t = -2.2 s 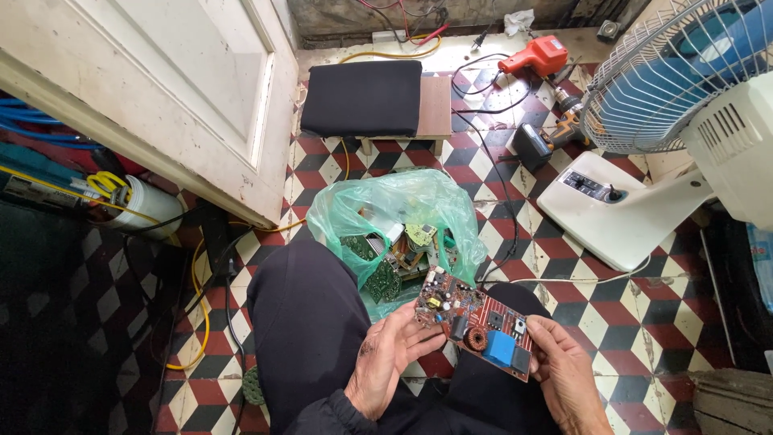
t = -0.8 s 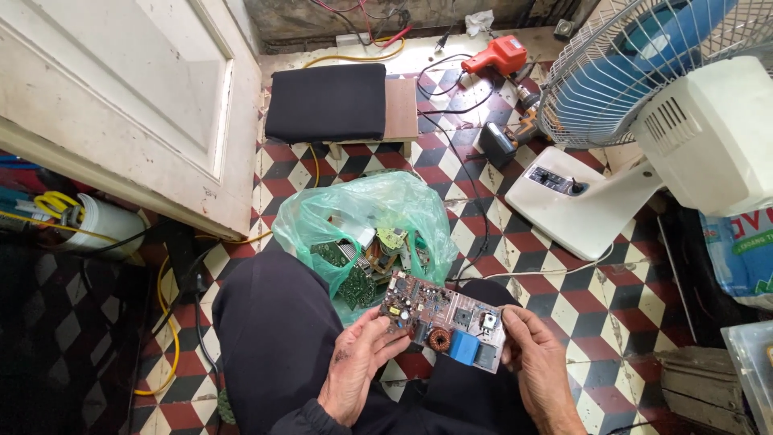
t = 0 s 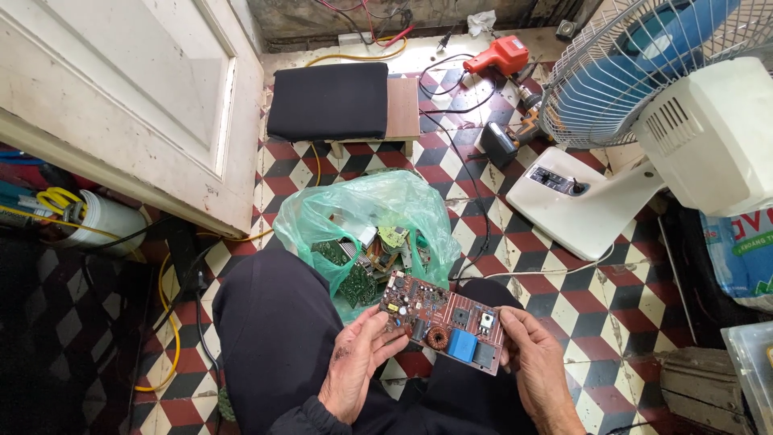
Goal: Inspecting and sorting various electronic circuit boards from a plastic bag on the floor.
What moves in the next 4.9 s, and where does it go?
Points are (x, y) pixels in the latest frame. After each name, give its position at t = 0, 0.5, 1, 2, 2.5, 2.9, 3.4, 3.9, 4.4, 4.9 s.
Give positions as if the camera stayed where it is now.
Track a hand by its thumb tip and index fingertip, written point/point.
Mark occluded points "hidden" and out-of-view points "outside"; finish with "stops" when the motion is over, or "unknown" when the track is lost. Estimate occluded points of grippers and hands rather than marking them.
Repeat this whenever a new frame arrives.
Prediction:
red-brown circuit board with blue capacitors: (443, 321) (443, 321) (442, 323) (359, 365) (396, 379) stops
green plastic bag of circuit boards: (367, 237) (367, 237) (367, 237) (367, 237) (360, 251) (368, 243) (349, 242) stops
orange circuit board with silver heatsink: hidden hidden hidden (329, 276) (329, 276) (329, 276) (309, 259) (334, 259) (337, 295) (312, 309)
left hand: (379, 319)/(384, 307) (379, 319)/(382, 307) (379, 317)/(389, 305) (310, 248)/(329, 228) (317, 240)/(323, 233) (282, 253)/(303, 243) (272, 255)/(283, 247) (277, 284)/(262, 262) (333, 312)/(359, 296) (287, 315)/(322, 293)
right hand: (510, 315)/(491, 314) (508, 315)/(491, 314) (509, 313)/(486, 314) (376, 347)/(378, 351) (383, 348)/(393, 357) (379, 224)/(388, 218) (340, 265)/(349, 259) (389, 288)/(393, 276) (370, 369)/(355, 349) (416, 335)/(410, 326)

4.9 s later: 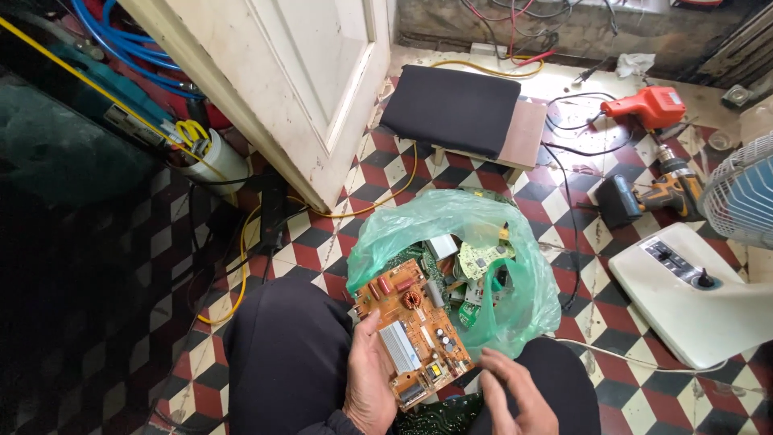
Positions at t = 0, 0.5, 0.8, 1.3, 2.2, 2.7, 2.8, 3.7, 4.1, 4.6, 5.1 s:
orange circuit board with silver heatsink: (411, 332) (414, 325) (417, 322) (414, 324) (413, 331) (345, 317) (336, 298) (296, 243) (318, 242) (327, 248) (330, 245)
small brown circuit board with heatsink: (446, 255) (446, 255) (446, 255) (446, 255) (446, 255) (441, 257) (438, 256) (455, 225) (476, 213) (481, 202) (439, 209)
left hand: (367, 316)/(401, 304) (365, 311)/(400, 301) (366, 307)/(409, 304) (368, 308)/(402, 299) (371, 314)/(404, 301) (305, 306)/(329, 287) (298, 290)/(322, 271) (287, 246)/(321, 242) (298, 243)/(323, 240) (309, 247)/(330, 247) (312, 242)/(330, 242)
right hand: (483, 383)/(478, 370) (480, 367)/(470, 348) (479, 367)/(468, 349) (477, 368)/(466, 349) (474, 356)/(461, 346) (451, 258)/(451, 235) (452, 244)/(444, 237) (492, 260)/(474, 242) (505, 243)/(497, 227) (517, 229)/(506, 215) (466, 273)/(456, 248)

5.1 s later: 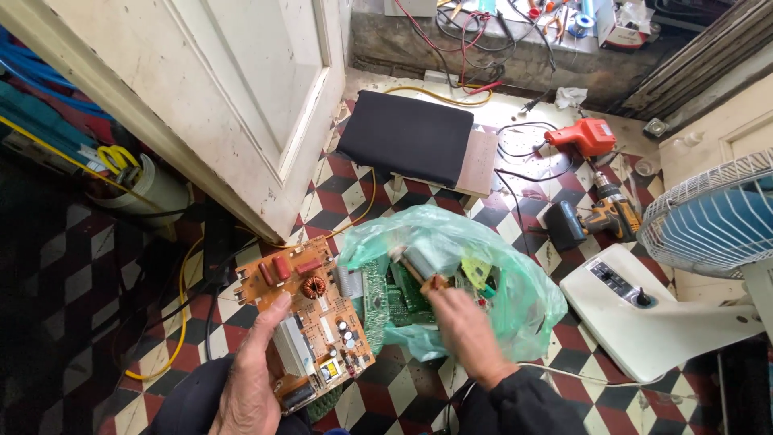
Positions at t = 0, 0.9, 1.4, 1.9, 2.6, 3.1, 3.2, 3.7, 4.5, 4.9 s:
green plastic bag of circuit boards: (453, 280) (451, 285) (456, 275) (455, 275) (466, 302) (476, 298) stops
orange circuit board with silver heatsink: (304, 321) (309, 328) (318, 321) (318, 314) (376, 329) (369, 327) (367, 325) (362, 320) (363, 320) (371, 321)
long yellow circuit board with heatsink: hidden hidden hidden hidden hidden (505, 292) (508, 290) (506, 264) (498, 263) (499, 274)
small brown circuit board with heatsink: (423, 269) (443, 301) stops
left hand: (278, 307)/(297, 297) (284, 313)/(313, 304) (296, 306)/(312, 300) (287, 301)/(313, 300) (360, 316)/(388, 315) (350, 312)/(379, 316) (346, 309)/(379, 308) (338, 305)/(368, 306) (342, 303)/(373, 302) (358, 301)/(383, 300)
right hand: (440, 313)/(429, 288) (472, 260)/(468, 259) (462, 238)/(468, 225) (442, 214)/(455, 218) (467, 349)/(499, 303) (514, 314)/(515, 304) (519, 307)/(517, 301) (528, 275)/(529, 273) (519, 264)/(523, 261) (502, 272)/(509, 255)

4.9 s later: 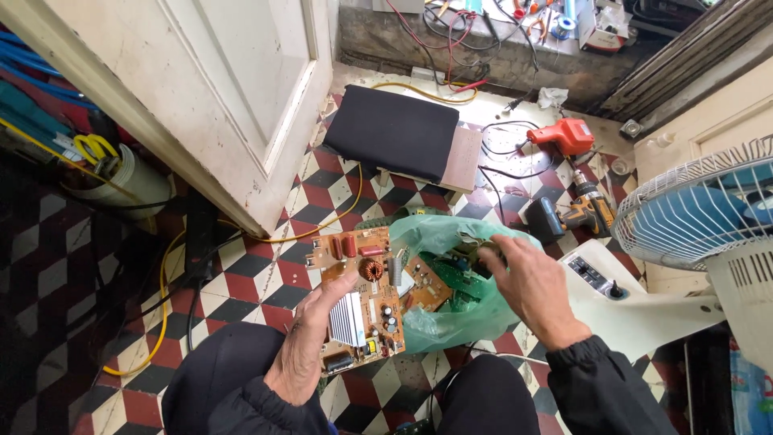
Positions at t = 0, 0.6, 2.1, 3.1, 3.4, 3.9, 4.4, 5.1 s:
orange circuit board with silver heatsink: (358, 298) (361, 294) (413, 274) (377, 293) (381, 319) (379, 316) (389, 314) (378, 312)
long yellow circuit board with heatsink: (481, 257) (501, 255) (523, 323) (496, 317) stops
left hand: (345, 278)/(369, 279) (348, 271)/(373, 279) (413, 252)/(421, 258) (364, 282)/(370, 271) (361, 308)/(375, 300) (364, 303)/(380, 303) (374, 298)/(386, 299) (364, 302)/(380, 301)
right hand: (483, 255)/(490, 239) (528, 250)/(526, 223) (617, 367)/(610, 361) (566, 363)/(556, 356) (571, 360)/(563, 354) (580, 355)/(572, 347) (574, 359)/(567, 351) (572, 356)/(566, 347)

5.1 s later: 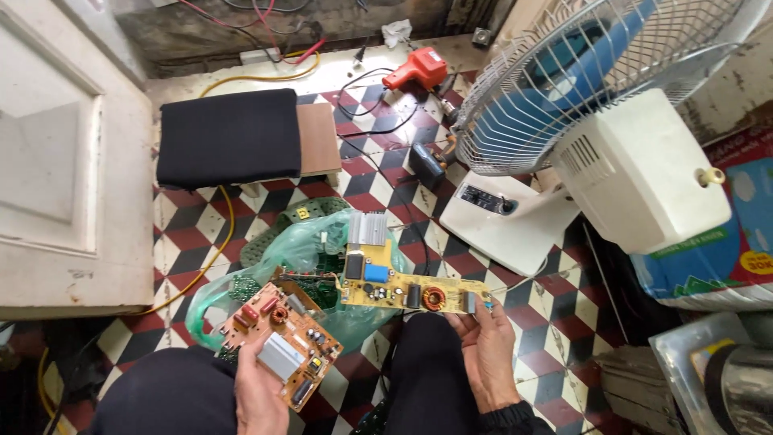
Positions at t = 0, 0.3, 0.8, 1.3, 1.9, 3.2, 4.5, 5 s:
orange circuit board with silver heatsink: (280, 344) (281, 343) (284, 343) (282, 343) (281, 344) (281, 345) (279, 347) (264, 357)
long yellow circuit board with heatsink: (401, 285) (398, 282) (398, 284) (397, 286) (398, 287) (394, 297) (391, 302) (429, 294)
left hand: (257, 343)/(281, 330) (256, 340)/(279, 326) (255, 342)/(277, 328) (252, 343)/(274, 327) (254, 341)/(276, 323) (254, 340)/(274, 331) (255, 342)/(276, 329) (231, 367)/(258, 353)
right hand: (479, 299)/(475, 291) (479, 301)/(475, 285) (477, 314)/(474, 285) (477, 313)/(475, 285) (474, 309)/(475, 280) (470, 315)/(471, 299) (464, 323)/(469, 293) (515, 304)/(522, 277)

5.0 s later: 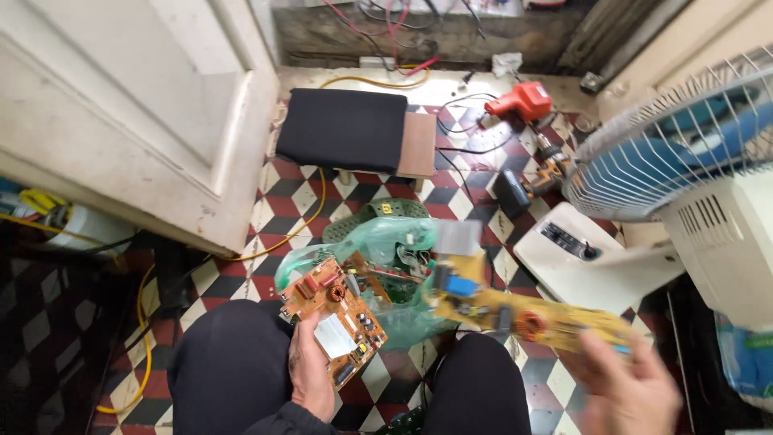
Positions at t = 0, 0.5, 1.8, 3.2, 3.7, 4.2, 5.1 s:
green plastic bag of circuit boards: (377, 280) (377, 280) (377, 280) (401, 285) (411, 291) (412, 285) (415, 273)
orange circuit board with silver heatsink: (335, 320) (316, 309) (313, 300) (344, 276) (337, 281) (311, 283) (318, 223)
long yellow circuit board with heatsink: (501, 307) (598, 272) (316, 338) (363, 320) (328, 320) (289, 321) (309, 252)
left hand: (307, 319)/(329, 315) (289, 307)/(313, 308) (279, 312)/(300, 298) (330, 289)/(344, 284) (295, 282)/(316, 277) (261, 272)/(286, 275) (268, 209)/(289, 215)
right hand: (594, 339)/(604, 316) (760, 322)/(749, 276) (399, 365)/(394, 353) (420, 281)/(408, 281) (447, 311)/(462, 320) (465, 307)/(471, 288) (424, 257)/(414, 241)

